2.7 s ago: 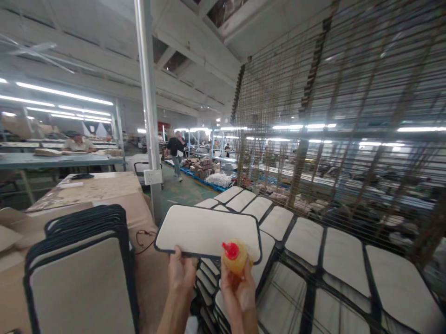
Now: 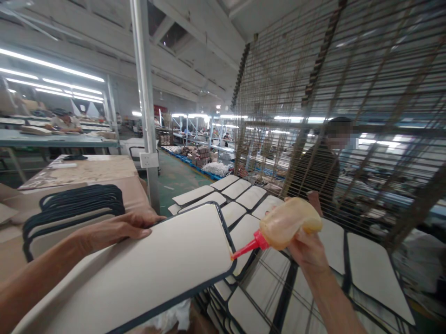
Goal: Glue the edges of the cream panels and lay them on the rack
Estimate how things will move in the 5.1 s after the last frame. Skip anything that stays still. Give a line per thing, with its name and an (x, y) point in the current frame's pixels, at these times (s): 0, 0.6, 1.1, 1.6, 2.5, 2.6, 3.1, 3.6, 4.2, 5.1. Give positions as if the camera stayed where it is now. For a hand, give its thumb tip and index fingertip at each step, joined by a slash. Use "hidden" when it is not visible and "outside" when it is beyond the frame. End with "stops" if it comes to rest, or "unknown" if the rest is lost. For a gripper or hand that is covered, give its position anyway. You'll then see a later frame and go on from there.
glue bottle with red nozzle: (286, 224) (291, 229) (288, 232) (282, 234) (270, 238) (269, 240) (264, 247) (259, 259) (282, 224) (274, 243)
cream panel with dark edging: (146, 274) (164, 260) (182, 253) (187, 252) (188, 248) (188, 249) (191, 241) (192, 236) (207, 259) (223, 242)
left hand: (152, 232)/(171, 221) (163, 230)/(180, 222) (181, 228)/(194, 218) (186, 224)/(197, 212) (187, 217)/(195, 210) (187, 217)/(195, 209) (190, 213)/(197, 204) (189, 211)/(195, 202) (208, 224)/(209, 214) (221, 220)/(228, 210)
right hand: (296, 227)/(295, 200) (296, 231)/(304, 220) (291, 232)/(304, 219) (286, 233)/(299, 219) (275, 238)/(285, 224) (272, 240)/(283, 225) (267, 248)/(276, 232) (262, 264)/(271, 239) (284, 225)/(297, 214) (281, 244)/(293, 229)

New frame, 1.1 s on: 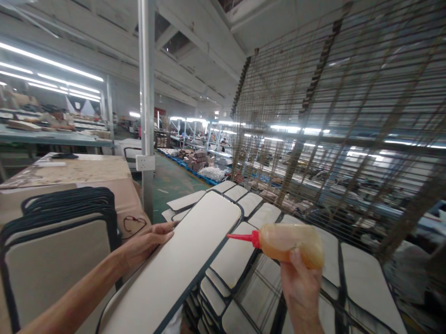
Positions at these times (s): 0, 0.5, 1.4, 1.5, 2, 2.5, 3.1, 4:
glue bottle with red nozzle: (288, 244) (282, 246) (270, 250) (269, 252) (264, 260) (259, 272) (281, 235) (273, 254)
cream panel with dark edging: (178, 264) (182, 263) (183, 259) (184, 260) (187, 251) (188, 245) (204, 271) (221, 253)
left hand: (178, 237)/(191, 226) (183, 233)/(194, 220) (184, 225)/(193, 217) (184, 225)/(193, 216) (187, 221)/(194, 211) (186, 218)/(193, 208) (206, 233)/(206, 222) (220, 229)/(227, 218)
right hand: (291, 244)/(304, 231) (286, 245)/(298, 231) (276, 251)/(284, 235) (273, 253)/(283, 236) (267, 261)/(276, 243) (263, 278)/(270, 251) (284, 237)/(296, 225) (280, 256)/(292, 240)

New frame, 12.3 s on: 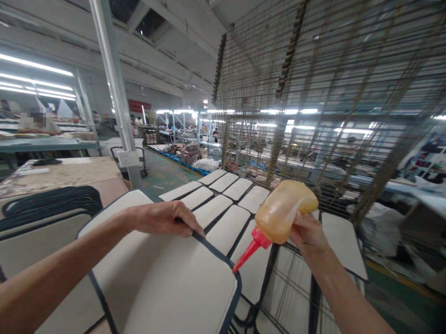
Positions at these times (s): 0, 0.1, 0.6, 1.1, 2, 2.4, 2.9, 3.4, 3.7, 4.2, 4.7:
glue bottle with red nozzle: hidden (283, 212) (288, 217) (274, 223) (265, 221) (261, 218) (245, 213) (234, 216) (230, 220) (233, 230) (239, 237)
cream panel with dark edging: (164, 278) (164, 278) (155, 266) (145, 266) (145, 249) (163, 244) (162, 245) (154, 253) (148, 257) (157, 254) (166, 245)
left hand: (195, 235)/(206, 240) (192, 232)/(204, 237) (184, 219)/(194, 220) (177, 218)/(187, 219) (166, 206)/(173, 202) (171, 209)/(176, 203) (168, 213)/(169, 211) (159, 210)/(157, 212) (158, 210)/(153, 212) (163, 208)/(160, 208) (168, 204)/(164, 203)

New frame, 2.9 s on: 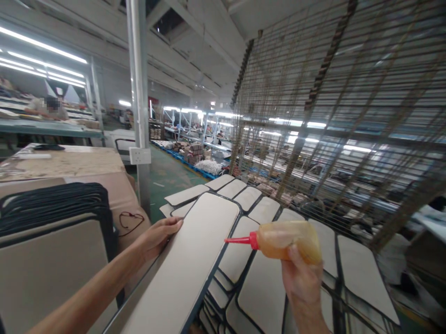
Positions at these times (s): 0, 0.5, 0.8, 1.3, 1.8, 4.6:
glue bottle with red nozzle: (286, 241) (274, 245) (271, 250) (279, 267) (290, 278) (250, 264)
cream panel with dark edging: (183, 269) (174, 279) (167, 284) (175, 280) (185, 268) (220, 229)
left hand: (191, 229)/(189, 226) (181, 225)/(176, 225) (179, 225)/(173, 225) (184, 221)/(180, 220) (188, 216)/(185, 216) (206, 228)/(212, 228)
right hand: (289, 241)/(299, 227) (278, 245)/(286, 231) (276, 251)/(281, 237) (286, 268)/(288, 257) (299, 281)/(294, 266) (261, 263)/(252, 255)

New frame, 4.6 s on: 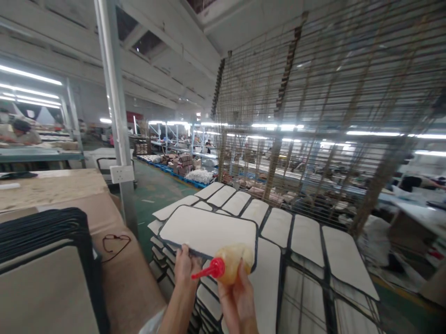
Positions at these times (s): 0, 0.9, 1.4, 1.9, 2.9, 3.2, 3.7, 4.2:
glue bottle with red nozzle: (232, 263) (259, 278) (295, 232) (293, 237) (302, 249) (299, 250) (287, 250) (284, 258)
cream panel with dark edging: (208, 237) (182, 260) (174, 276) (171, 276) (182, 271) (188, 269) (191, 271) (194, 275)
left hand: (193, 237)/(199, 236) (194, 225)/(195, 222) (195, 238)/(202, 242) (189, 233)/(196, 226) (193, 236)/(196, 234) (194, 238)/(199, 238) (196, 238)/(199, 233) (200, 234)/(199, 231)
right hand: (241, 261)/(234, 255) (271, 268)/(259, 264) (302, 233)/(304, 223) (301, 239)/(299, 223) (306, 250)/(317, 237) (301, 249)/(315, 240) (290, 250)/(300, 236) (288, 258)/(296, 243)

